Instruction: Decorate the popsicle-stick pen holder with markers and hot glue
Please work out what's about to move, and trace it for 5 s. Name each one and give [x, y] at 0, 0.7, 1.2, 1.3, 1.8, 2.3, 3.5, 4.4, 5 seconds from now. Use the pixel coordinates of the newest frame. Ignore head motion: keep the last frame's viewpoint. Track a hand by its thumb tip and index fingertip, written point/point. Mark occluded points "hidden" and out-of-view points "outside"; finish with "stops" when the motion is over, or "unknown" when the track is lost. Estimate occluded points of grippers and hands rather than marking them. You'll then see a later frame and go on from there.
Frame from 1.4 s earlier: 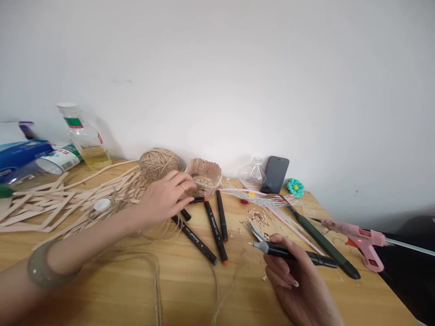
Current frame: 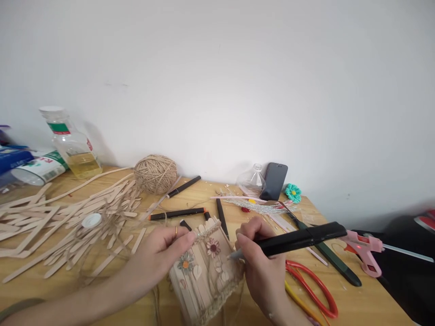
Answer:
popsicle-stick pen holder: [206, 272] [204, 272] [205, 272] [205, 272] [205, 273] [205, 273] [204, 273] [195, 256] [194, 257]
black dual-tip marker: [289, 241] [290, 252] [291, 250] [291, 250] [290, 250] [290, 250] [290, 249] [289, 267] [288, 269]
black marker cap: [334, 230] [334, 239] [339, 241] [338, 241] [338, 242] [337, 241] [337, 240] [341, 277] [342, 281]
left hand: [196, 232]/[178, 256] [192, 229]/[173, 256] [192, 229]/[171, 257] [192, 229]/[173, 258] [192, 233]/[178, 261] [192, 231]/[178, 260] [188, 232]/[174, 261] [183, 215]/[169, 243] [183, 213]/[170, 243]
right hand: [237, 233]/[247, 250] [229, 243]/[244, 266] [232, 238]/[245, 260] [231, 238]/[244, 260] [230, 239]/[242, 260] [231, 236]/[243, 258] [233, 239]/[247, 261] [224, 245]/[237, 260] [222, 245]/[235, 261]

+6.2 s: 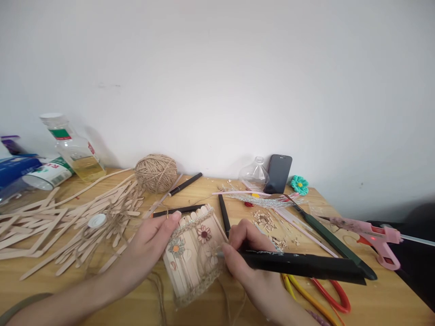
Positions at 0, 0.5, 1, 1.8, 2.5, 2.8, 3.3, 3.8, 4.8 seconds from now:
black dual-tip marker: [292, 264] [293, 264] [294, 266] [295, 268] [289, 248] [288, 260] [286, 261] [287, 265] [283, 259]
black marker cap: [353, 273] [354, 272] [356, 276] [356, 282] [340, 248] [344, 267] [341, 268] [343, 275] [335, 263]
right hand: [222, 241]/[235, 256] [222, 241]/[236, 256] [221, 242]/[235, 257] [221, 245]/[234, 258] [227, 235]/[241, 242] [226, 243]/[240, 254] [224, 242]/[238, 255] [222, 243]/[236, 257] [219, 245]/[233, 257]

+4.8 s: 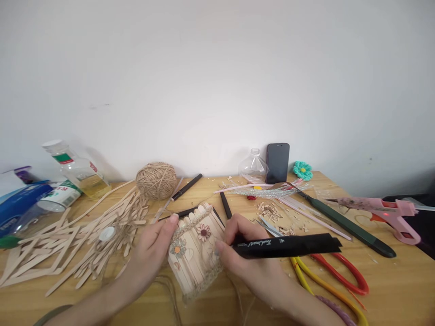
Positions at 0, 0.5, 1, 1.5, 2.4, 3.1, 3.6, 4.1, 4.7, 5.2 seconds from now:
black dual-tip marker: [280, 246] [276, 233] [273, 238] [272, 235] [271, 233] [276, 214] [276, 229] stops
black marker cap: [331, 243] [326, 224] [322, 231] [318, 225] [317, 220] [315, 191] [320, 218] [320, 222] [317, 217] [317, 216]
left hand: [177, 215]/[172, 243] [181, 216]/[176, 243] [184, 217]/[180, 245] [184, 219]/[177, 249] [184, 219]/[177, 248] [183, 219]/[175, 250] [184, 218]/[178, 248] [184, 219]/[179, 246] [184, 220]/[177, 248] [186, 221]/[177, 252]
right hand: [217, 241]/[232, 251] [218, 235]/[233, 243] [213, 234]/[230, 247] [213, 237]/[226, 246] [214, 238]/[227, 248] [222, 223]/[238, 235] [220, 231]/[235, 241] [218, 231]/[233, 242] [218, 230]/[233, 241] [220, 229]/[235, 238]

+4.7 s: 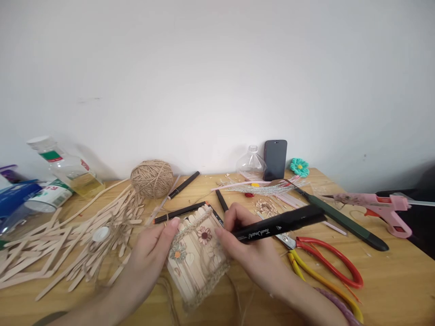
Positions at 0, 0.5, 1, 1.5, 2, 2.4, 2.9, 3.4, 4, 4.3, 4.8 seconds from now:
popsicle-stick pen holder: [198, 254] [197, 255] [194, 216] [200, 191] stops
black dual-tip marker: [273, 225] [275, 224] [297, 202] [287, 203] [267, 192] [232, 285] outside outside [256, 300] [263, 256] [259, 290]
black marker cap: [317, 214] [317, 212] [341, 190] [326, 208] [274, 166] [208, 271] hidden hidden [178, 285] [197, 292] [208, 317]
left hand: [180, 219]/[173, 247] [183, 220]/[174, 251] [174, 190]/[161, 211] [198, 180]/[192, 190] [184, 168]/[190, 170] [198, 273]/[208, 259] outside/[191, 300] outside [192, 293]/[188, 298] [207, 305]/[208, 307] outside
right hand: [215, 228]/[231, 239] [218, 227]/[234, 236] [243, 197]/[257, 215] [243, 194]/[250, 200] [243, 201]/[251, 211] [227, 306]/[247, 303] outside outside [226, 292]/[247, 316] [235, 273]/[237, 266] [225, 314]/[223, 314]

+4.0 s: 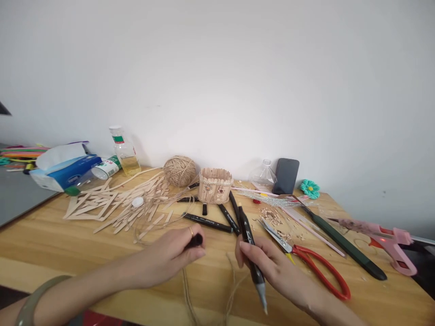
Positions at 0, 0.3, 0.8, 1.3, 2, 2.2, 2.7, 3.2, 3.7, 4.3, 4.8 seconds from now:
popsicle-stick pen holder: [215, 186] [215, 186] [215, 186] [215, 186] [216, 185] [218, 183] [216, 196] [213, 197] stops
black dual-tip marker: [251, 254] [260, 226] [254, 249] [261, 259] [282, 243] [321, 212] [252, 170] [253, 178] stops
black marker cap: [196, 240] [207, 249] [215, 263] [229, 273] [294, 281] [380, 246] [270, 155] [274, 167] [274, 170] stops
left hand: [206, 246]/[200, 252] [214, 258]/[213, 262] [226, 274]/[227, 275] [243, 286]/[240, 292] [218, 188]/[220, 179] [222, 180]/[213, 182] [218, 187]/[213, 190] stops
right hand: [232, 241]/[242, 266] [241, 227]/[240, 234] [231, 247]/[227, 256] [245, 236]/[242, 267] [271, 202]/[273, 205] [287, 190]/[273, 182] [232, 171]/[229, 183] [226, 181]/[231, 189] stops

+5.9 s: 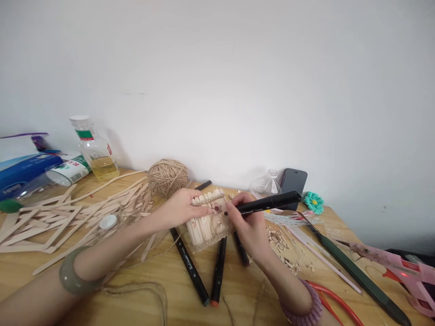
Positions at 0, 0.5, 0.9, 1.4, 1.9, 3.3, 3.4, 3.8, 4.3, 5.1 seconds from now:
black marker cap: [295, 197] [294, 191] [292, 191] [288, 190] [287, 189] [289, 189] [290, 192] [290, 188] stops

